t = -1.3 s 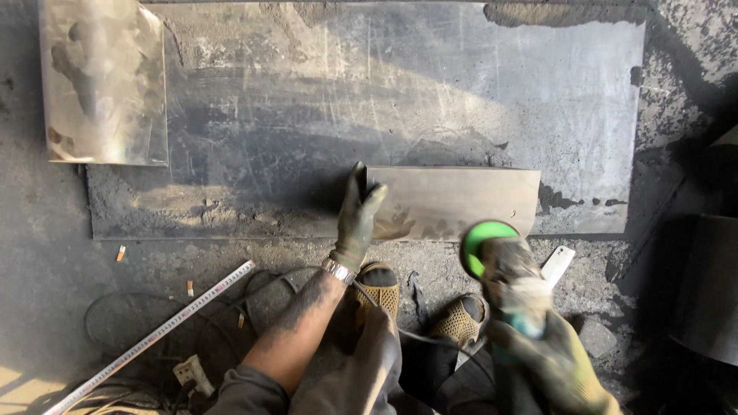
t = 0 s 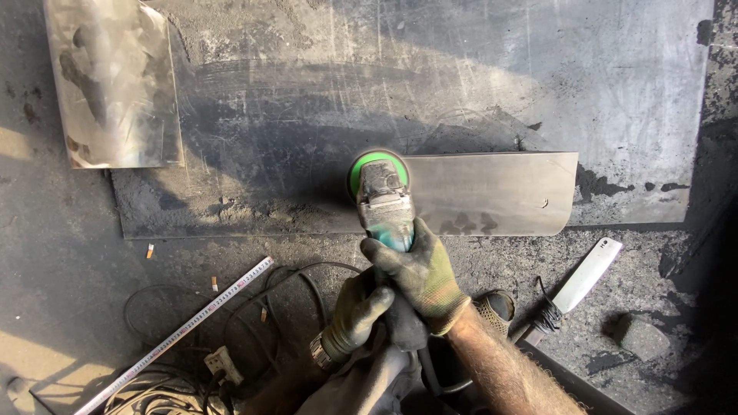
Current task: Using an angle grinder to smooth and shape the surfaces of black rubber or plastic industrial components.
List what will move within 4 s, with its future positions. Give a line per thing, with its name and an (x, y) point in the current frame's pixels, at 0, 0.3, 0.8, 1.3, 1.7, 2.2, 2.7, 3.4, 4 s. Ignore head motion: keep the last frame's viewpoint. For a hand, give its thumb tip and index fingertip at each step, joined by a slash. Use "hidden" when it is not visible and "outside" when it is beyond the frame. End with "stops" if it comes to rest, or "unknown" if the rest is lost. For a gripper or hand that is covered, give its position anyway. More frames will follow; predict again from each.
angle grinder with green disc: (390, 231) (470, 230) (433, 228) (494, 220) (499, 221) (556, 218) (527, 218) (475, 225) (673, 244)
left hand: (390, 291)/(397, 283) (455, 287)/(462, 283) (431, 293)/(438, 284) (477, 279)/(474, 280) (490, 282)/(486, 282) (531, 268)/(515, 271) (502, 270)/(497, 268) (464, 286)/(467, 279) (385, 201)/(353, 184)
right hand: (368, 248)/(383, 231) (454, 240)/(455, 228) (414, 243)/(423, 221) (474, 231)/(477, 217) (483, 231)/(487, 215) (534, 219)/(536, 208) (505, 225)/(501, 218) (463, 234)/(460, 224) (699, 238)/(671, 223)

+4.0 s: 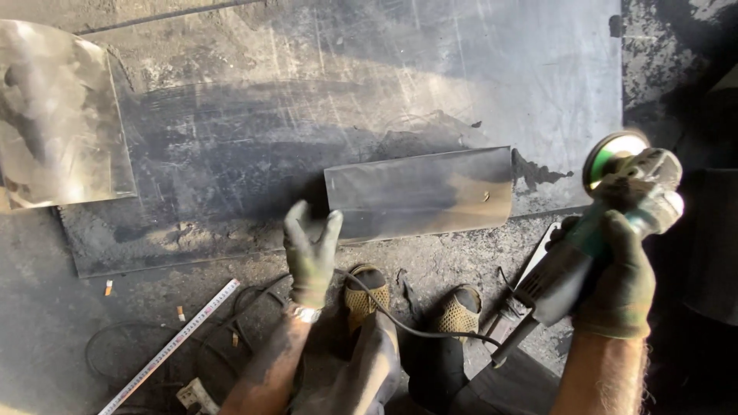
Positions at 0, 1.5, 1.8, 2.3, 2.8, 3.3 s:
angle grinder with green disc: (597, 228) (559, 233) (559, 235) (572, 235) (543, 227) (539, 226)
long curved grey component with end hole: (420, 194) (348, 140) (346, 134) (351, 137) (289, 166) (229, 176)
left hand: (339, 217)/(307, 203) (267, 159)/(270, 155) (372, 164)/(342, 139) (436, 144)/(437, 135) (382, 209)/(368, 172) (251, 132)/(177, 91)
right hand: (616, 220)/(594, 210) (557, 226)/(539, 221) (559, 226)/(537, 220) (580, 226)/(557, 216) (553, 217)/(528, 210) (546, 216)/(525, 208)

